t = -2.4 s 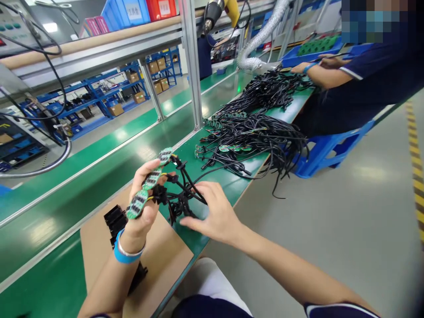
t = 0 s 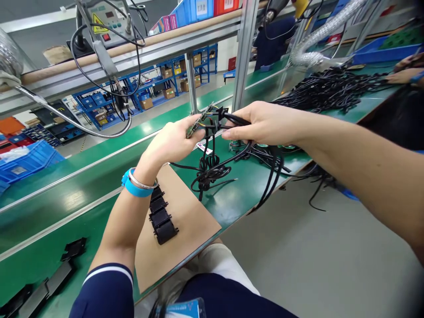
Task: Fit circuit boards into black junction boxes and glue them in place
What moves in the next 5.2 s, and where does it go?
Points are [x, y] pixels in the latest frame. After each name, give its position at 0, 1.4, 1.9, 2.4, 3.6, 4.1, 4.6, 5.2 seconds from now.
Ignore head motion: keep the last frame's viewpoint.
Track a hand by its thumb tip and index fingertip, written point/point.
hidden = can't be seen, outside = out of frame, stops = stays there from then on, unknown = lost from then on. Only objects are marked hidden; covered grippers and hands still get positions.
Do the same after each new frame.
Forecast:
round green circuit board with black cables: [208, 112] [227, 88] [159, 109] [139, 179] hidden [144, 188] stops
round green circuit board with black cables: [201, 120] [218, 91] [169, 110] [146, 179] hidden [148, 192] stops
round green circuit board with black cables: [193, 129] [213, 102] [180, 109] [154, 179] [156, 190] [154, 197] stops
round green circuit board with black cables: hidden hidden hidden hidden [319, 35] [272, 6] outside [138, 9]
round green circuit board with black cables: hidden hidden hidden hidden [335, 30] [267, 15] outside [120, 36]
left hand: [205, 136]/[204, 129] [186, 154]/[195, 152] [212, 166]/[212, 152] [93, 219]/[98, 212] [168, 173]/[170, 161] [220, 85]/[214, 53] [176, 10]/[187, 20] [158, 52]/[163, 67]

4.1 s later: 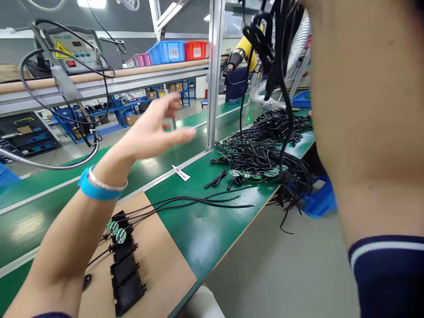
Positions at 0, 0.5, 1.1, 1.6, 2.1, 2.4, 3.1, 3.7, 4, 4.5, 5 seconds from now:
round green circuit board with black cables: [230, 70] [109, 7] [87, 61] [92, 88] [102, 97] [107, 123] [116, 146] [122, 152] [130, 159] [104, 178] [143, 263]
round green circuit board with black cables: [226, 76] [90, 43] [72, 82] [88, 97] [93, 125] [103, 149] [109, 170] [152, 149] [158, 180] [117, 199] [127, 290]
left hand: [186, 133]/[181, 100] [129, 65]/[146, 74] [107, 103]/[116, 117] [107, 108]/[113, 125] [141, 174]/[145, 160] [132, 160]/[140, 168] [130, 191]/[123, 181] [126, 164]/[131, 155] [142, 162]/[139, 156] [102, 252]/[145, 225] outside

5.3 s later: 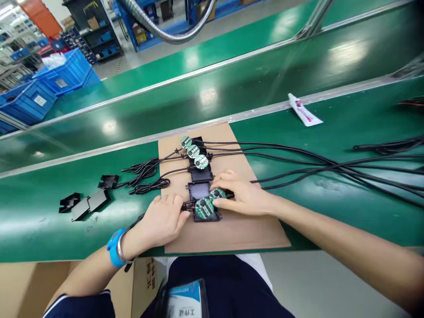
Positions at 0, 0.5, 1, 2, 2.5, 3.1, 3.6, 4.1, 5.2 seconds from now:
round green circuit board with black cables: [201, 162] [201, 162] [201, 162] [201, 162] hidden hidden [196, 166] [200, 170] [200, 172]
round green circuit board with black cables: [217, 196] [216, 198] [202, 189] [199, 191] stops
left hand: [187, 211]/[181, 210] [193, 224]/[184, 222] [171, 195]/[169, 200] [181, 206]/[181, 197] unknown
right hand: [216, 202]/[214, 193] [211, 196]/[219, 198] [222, 184]/[218, 187] [227, 185]/[226, 188] unknown

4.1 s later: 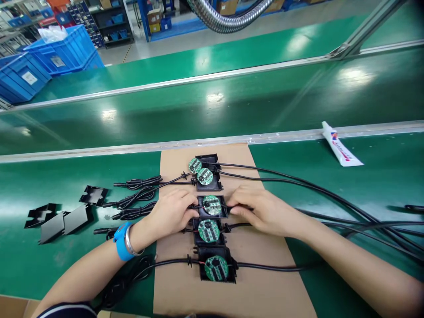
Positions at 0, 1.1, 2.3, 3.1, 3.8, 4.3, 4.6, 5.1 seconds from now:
round green circuit board with black cables: [205, 177] [206, 179] [208, 184] stops
white glue tube: [340, 147] [340, 147] [340, 147] [340, 147] [297, 133] [234, 167] [223, 185] [220, 196]
left hand: [197, 213]/[197, 207] [198, 186]/[193, 177] [188, 186]/[191, 183] [179, 192]/[184, 187] [248, 187]/[239, 177] [230, 195]/[214, 209] [227, 203]/[212, 213] [218, 210]/[207, 228]
right hand: [231, 206]/[230, 209] [198, 174]/[197, 174] [232, 179]/[227, 180] [246, 184]/[238, 182] [278, 130]/[278, 139] [233, 191]/[221, 201] [224, 199]/[218, 206] [229, 211]/[201, 200]

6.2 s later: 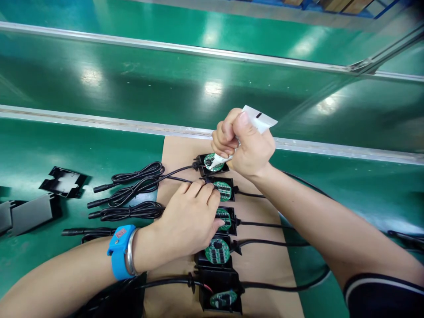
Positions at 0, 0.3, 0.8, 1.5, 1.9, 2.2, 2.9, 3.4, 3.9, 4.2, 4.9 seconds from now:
white glue tube: [244, 135] [252, 135] [259, 127] [236, 134] [265, 150] [241, 167] [270, 163] [253, 160] [334, 173] [296, 240] [284, 245]
left hand: [224, 219]/[218, 192] [224, 220]/[218, 192] [223, 220]/[218, 192] [226, 221]/[219, 194] [221, 242]/[229, 216] [218, 238]/[227, 212] [224, 239]/[228, 212] [223, 239]/[227, 211] [224, 253]/[227, 224] [211, 274]/[217, 247] [205, 270]/[216, 244]
right hand: [241, 112]/[232, 138] [251, 109]/[239, 138] [267, 103]/[244, 133] [237, 116]/[224, 140] [274, 120]/[260, 155] [235, 144]/[231, 169] [267, 141]/[258, 170] [245, 139]/[242, 165] [336, 152]/[305, 185] [312, 241]/[283, 253] [281, 241]/[271, 258]

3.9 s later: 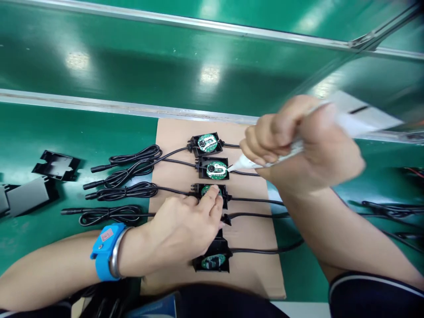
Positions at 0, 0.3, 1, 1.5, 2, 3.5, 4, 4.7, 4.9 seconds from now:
white glue tube: [311, 133] [274, 202] [262, 209] [278, 206] [251, 200] [271, 264] [280, 274] [286, 259] outside
left hand: [214, 223]/[217, 199] [202, 241]/[207, 219] [197, 239]/[207, 217] [196, 239]/[208, 217] [198, 239]/[208, 217] [194, 253]/[203, 242] [193, 253]/[204, 241] [192, 249]/[203, 237] [186, 269]/[194, 251]
right hand: [313, 108]/[286, 150] [285, 195]/[262, 213] [260, 200]/[252, 219] [280, 201]/[271, 214] [237, 198]/[240, 209] [265, 267]/[263, 271] [274, 276]/[271, 280] [294, 268]/[280, 264] unknown

